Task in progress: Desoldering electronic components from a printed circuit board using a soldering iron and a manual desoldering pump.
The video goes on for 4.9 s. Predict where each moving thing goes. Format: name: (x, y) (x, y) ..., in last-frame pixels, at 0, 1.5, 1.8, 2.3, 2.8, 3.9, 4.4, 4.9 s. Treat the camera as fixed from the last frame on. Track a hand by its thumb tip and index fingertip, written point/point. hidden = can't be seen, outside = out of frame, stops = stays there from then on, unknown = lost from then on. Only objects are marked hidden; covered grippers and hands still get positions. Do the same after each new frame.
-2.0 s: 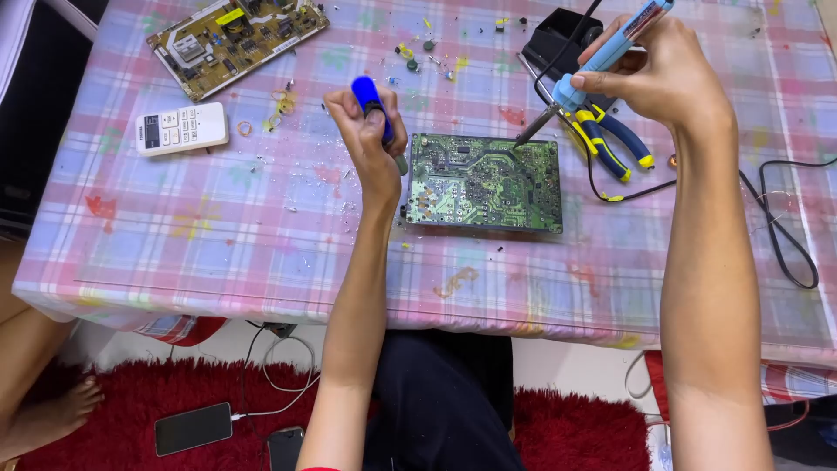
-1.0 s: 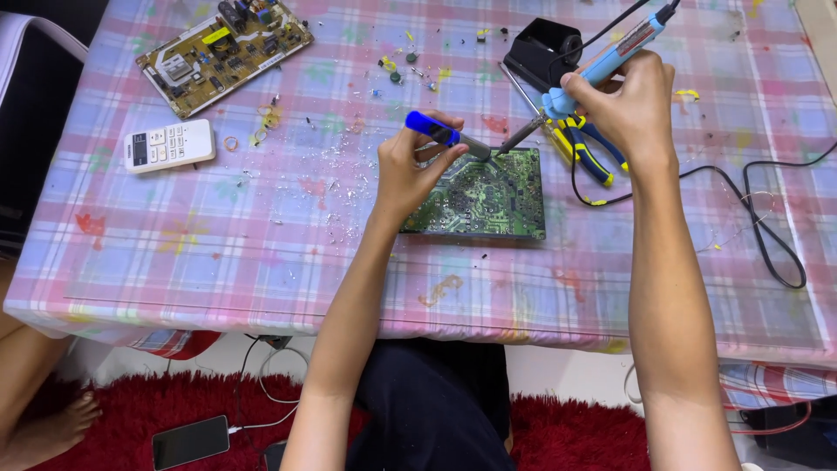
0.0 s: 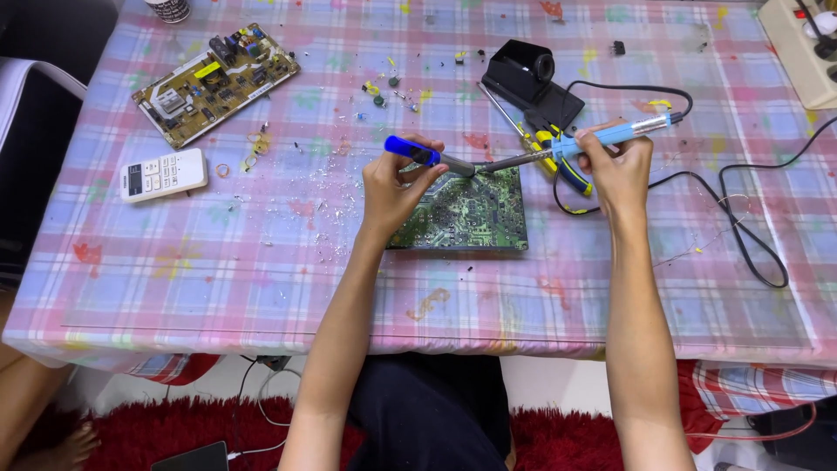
light blue soldering iron: (579, 144) (584, 177) (580, 188) (566, 187) (533, 96) (531, 96) (540, 94) (578, 148)
blue and grey desoldering pump: (429, 157) (426, 156) (427, 156) (421, 153) (406, 146) (425, 155) (432, 160) (440, 159)
left hand: (444, 166)/(427, 146) (441, 162)/(422, 144) (442, 164)/(423, 143) (437, 160)/(418, 140) (426, 154)/(405, 132) (443, 164)/(425, 141) (449, 172)/(429, 144) (458, 172)/(442, 145)
right hand: (579, 133)/(580, 136) (581, 165)/(589, 165) (580, 182)/(584, 179) (559, 180)/(564, 182) (517, 94)/(527, 98) (514, 101)/(522, 97) (528, 91)/(538, 93) (590, 130)/(597, 138)

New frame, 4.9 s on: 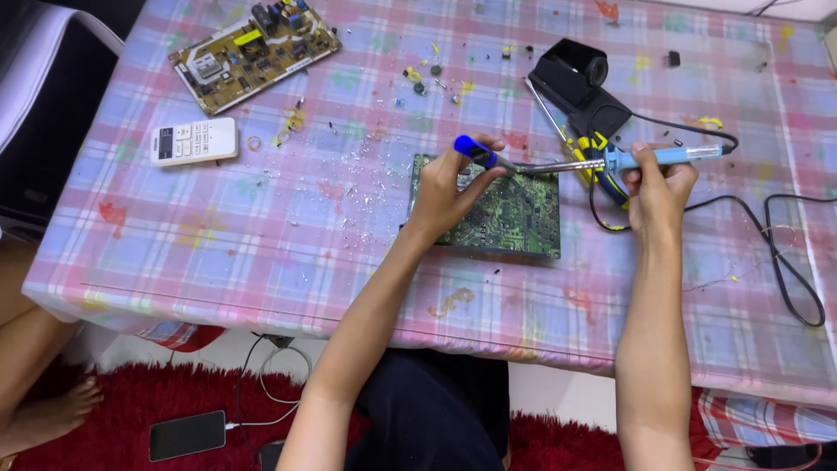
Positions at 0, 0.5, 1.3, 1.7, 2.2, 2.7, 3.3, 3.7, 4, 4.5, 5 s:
light blue soldering iron: (623, 160) (630, 163) (633, 155) (585, 89) (580, 91) (585, 95) (601, 120) (625, 162) stops
blue and grey desoldering pump: (487, 158) (495, 159) (397, 122) (354, 124) (385, 143) (363, 128) (410, 126) (454, 140) stops
left hand: (504, 173)/(492, 143) (511, 169)/(505, 153) (414, 118)/(397, 107) (375, 113)/(371, 118) (397, 134)/(394, 163) (367, 141)/(345, 136) (434, 126)/(395, 94) (476, 143)/(453, 109) (469, 144)/(444, 112) stops
right hand: (639, 143)/(645, 152) (647, 145)/(650, 156) (644, 138)/(643, 151) (566, 91)/(577, 92) (564, 95)/(571, 95) (571, 104)/(574, 97) (597, 104)/(608, 106) (641, 145)/(641, 157) stops

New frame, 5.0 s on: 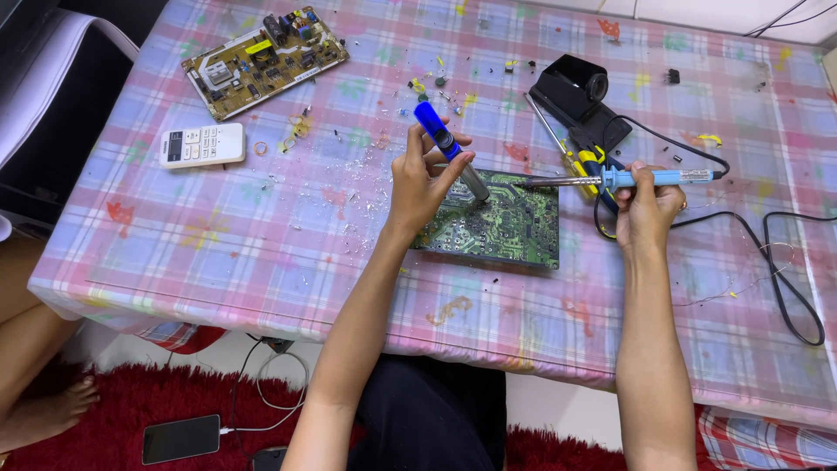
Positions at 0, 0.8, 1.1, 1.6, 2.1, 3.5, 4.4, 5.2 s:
blue and grey desoldering pump: (451, 152) (448, 151) (459, 151) (480, 160) (486, 165) (461, 149) (455, 143) (443, 138)
left hand: (470, 154)/(444, 124) (467, 153)/(441, 124) (478, 157)/(451, 131) (489, 171)/(472, 145) (497, 177)/(484, 150) (482, 157)/(463, 130) (470, 158)/(454, 129) (461, 149)/(439, 125)

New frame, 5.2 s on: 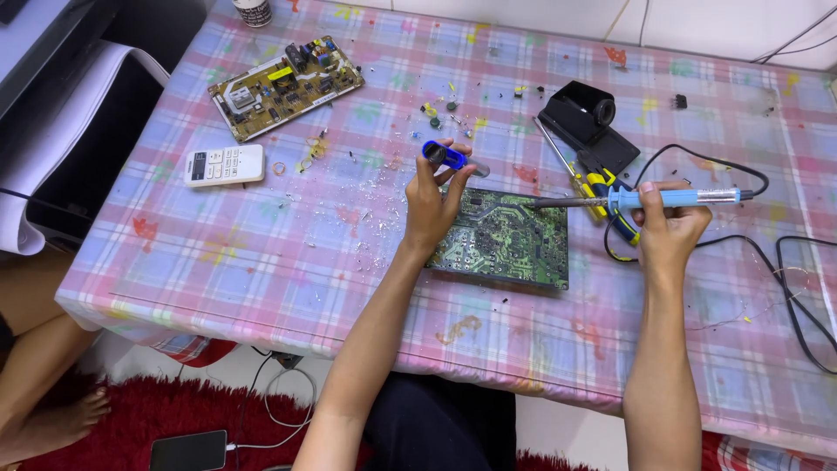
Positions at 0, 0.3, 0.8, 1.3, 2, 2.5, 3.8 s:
light blue soldering iron: (633, 199) (618, 188) (592, 165) (587, 156) (575, 148) (578, 146) (630, 203)
blue and grey desoldering pump: (455, 160) (451, 159) (441, 162) (436, 159) (407, 163) (408, 176) (479, 179)
left hand: (472, 171)/(451, 147) (468, 170)/(447, 144) (457, 169)/(432, 143) (452, 164)/(429, 141) (421, 159)/(415, 151) (415, 168)/(402, 166) (494, 192)/(479, 165)
right hand: (646, 183)/(647, 196) (615, 173)/(619, 182) (580, 155)/(585, 164) (572, 161)/(579, 152) (559, 151)/(572, 153) (561, 150)/(579, 151) (645, 187)/(645, 196)

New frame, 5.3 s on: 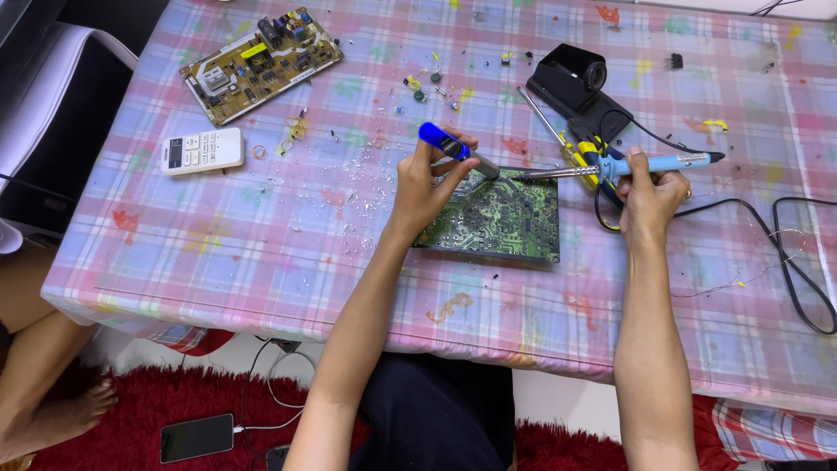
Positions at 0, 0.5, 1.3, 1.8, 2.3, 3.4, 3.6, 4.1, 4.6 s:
light blue soldering iron: (617, 167) (617, 166) (622, 170) (621, 171) (621, 169) (625, 168) (610, 159) (585, 140) (565, 128)
right hand: (634, 146)/(636, 173) (632, 147)/(633, 160) (642, 146)/(641, 169) (641, 153)/(640, 169) (642, 147)/(636, 164) (646, 146)/(645, 161) (620, 137)/(627, 150) (571, 126)/(577, 137) (542, 127)/(549, 130)

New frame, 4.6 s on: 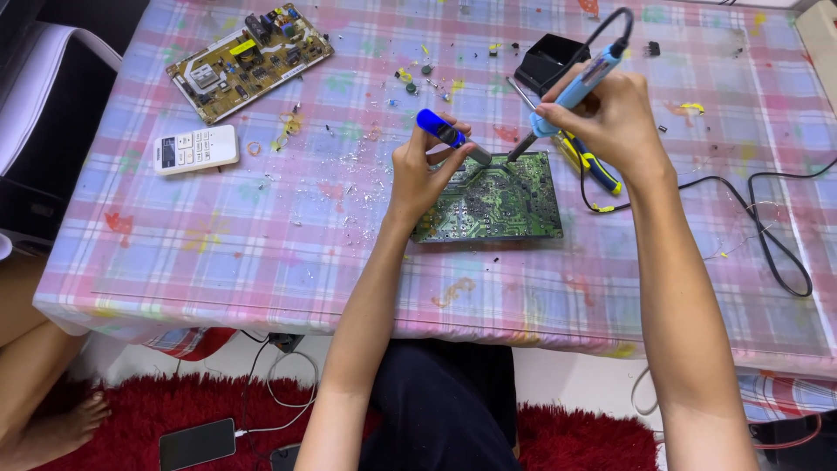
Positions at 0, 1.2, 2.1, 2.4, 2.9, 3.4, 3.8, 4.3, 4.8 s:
light blue soldering iron: (560, 107) (609, 127) (621, 150) (622, 146) (644, 152) (631, 149) (630, 150) (624, 155) (622, 152)
blue and grey desoldering pump: (454, 137) (469, 142) (470, 149) (463, 137) (477, 145) (404, 127) (410, 125) (446, 139) (408, 130)
left hand: (472, 149)/(453, 121) (482, 147)/(466, 129) (489, 155)/(480, 137) (480, 146)/(472, 130) (486, 157)/(482, 138) (425, 136)/(405, 110) (433, 135)/(410, 106) (467, 149)/(446, 122) (406, 114)/(397, 103)
right hand: (538, 107)/(545, 110) (608, 110)/(614, 113) (636, 128)/(634, 142) (640, 127)/(634, 139) (663, 131)/(656, 143) (651, 129)/(645, 142) (650, 129)/(642, 139) (641, 134)/(633, 146) (625, 143)/(627, 142)

